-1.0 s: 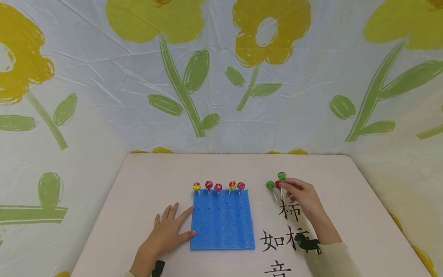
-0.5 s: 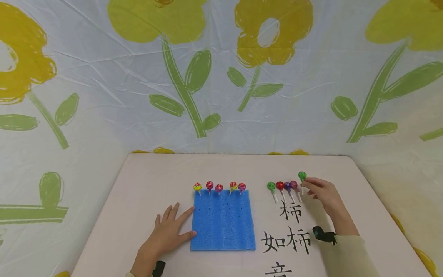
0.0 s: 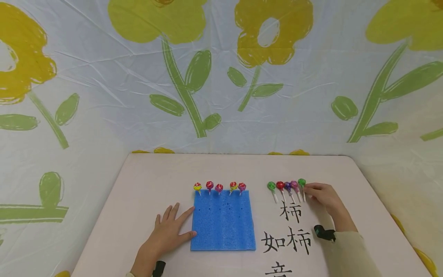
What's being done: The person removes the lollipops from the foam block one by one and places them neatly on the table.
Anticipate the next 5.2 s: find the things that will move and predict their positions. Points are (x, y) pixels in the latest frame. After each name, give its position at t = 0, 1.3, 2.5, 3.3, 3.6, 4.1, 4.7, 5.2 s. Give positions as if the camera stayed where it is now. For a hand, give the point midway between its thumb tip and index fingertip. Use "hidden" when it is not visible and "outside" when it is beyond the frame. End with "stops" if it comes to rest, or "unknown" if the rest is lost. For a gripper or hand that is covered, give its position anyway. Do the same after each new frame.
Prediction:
right hand: (312, 189) (312, 189) (287, 182) (256, 187) (252, 190) (249, 193) (248, 191) (253, 186)

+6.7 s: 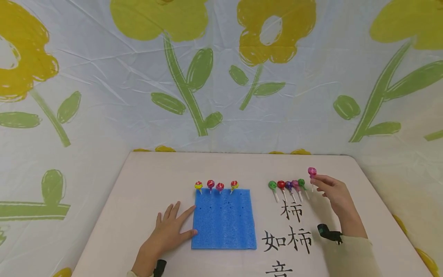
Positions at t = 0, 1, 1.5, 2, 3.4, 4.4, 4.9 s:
pink lollipop: (312, 172) (309, 182) stops
right hand: (317, 178) (318, 189) (318, 189) (320, 188) (259, 184) (241, 190) (241, 189)

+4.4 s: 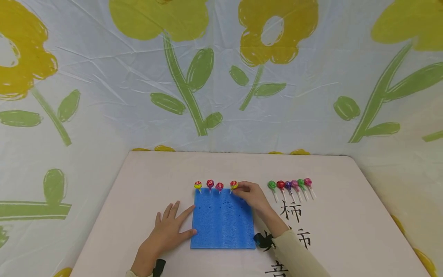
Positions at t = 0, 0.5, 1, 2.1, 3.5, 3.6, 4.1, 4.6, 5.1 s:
yellow lollipop: (234, 185) (235, 185) (239, 184) (281, 198) (283, 205) stops
right hand: (241, 190) (240, 190) (244, 189) (287, 202) (293, 211) (294, 210) (282, 198) (255, 188) (235, 183)

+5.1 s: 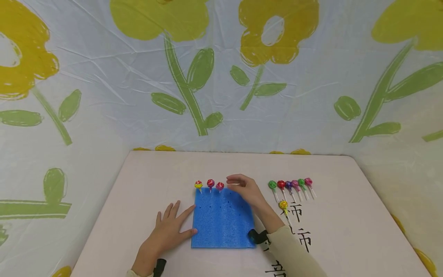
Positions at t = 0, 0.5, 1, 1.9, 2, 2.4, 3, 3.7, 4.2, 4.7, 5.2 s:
pink lollipop: (220, 186) (220, 186) (220, 186) (221, 184) (223, 183) (238, 180) (277, 185) (295, 202) stops
right hand: (235, 182) (229, 188) (227, 190) (228, 188) (230, 187) (245, 184) (284, 189) (303, 207) (301, 209) (302, 210) (305, 208)

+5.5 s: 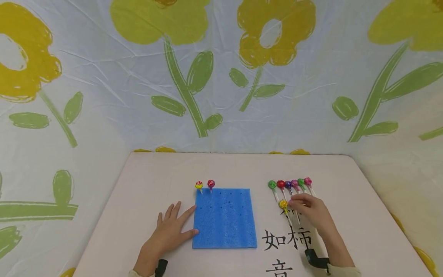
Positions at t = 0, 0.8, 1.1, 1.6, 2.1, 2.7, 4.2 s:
dark pink lollipop: (211, 185) (211, 185) (211, 185) (211, 184) (211, 185) (210, 184) (246, 177)
right hand: (297, 200) (245, 184) (234, 182) (221, 185) (218, 188) (217, 189) (253, 182)

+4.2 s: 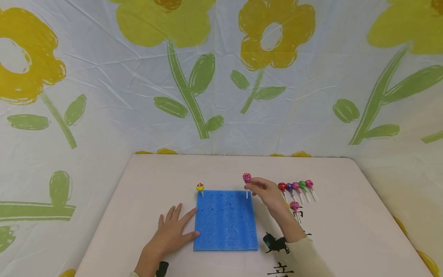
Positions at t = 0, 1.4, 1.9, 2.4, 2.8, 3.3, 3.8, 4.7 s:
dark pink lollipop: (247, 178) (306, 201) (304, 205) stops
right hand: (255, 183) (314, 206) (313, 210) (312, 211) (315, 208) (300, 196) (266, 190) (222, 184)

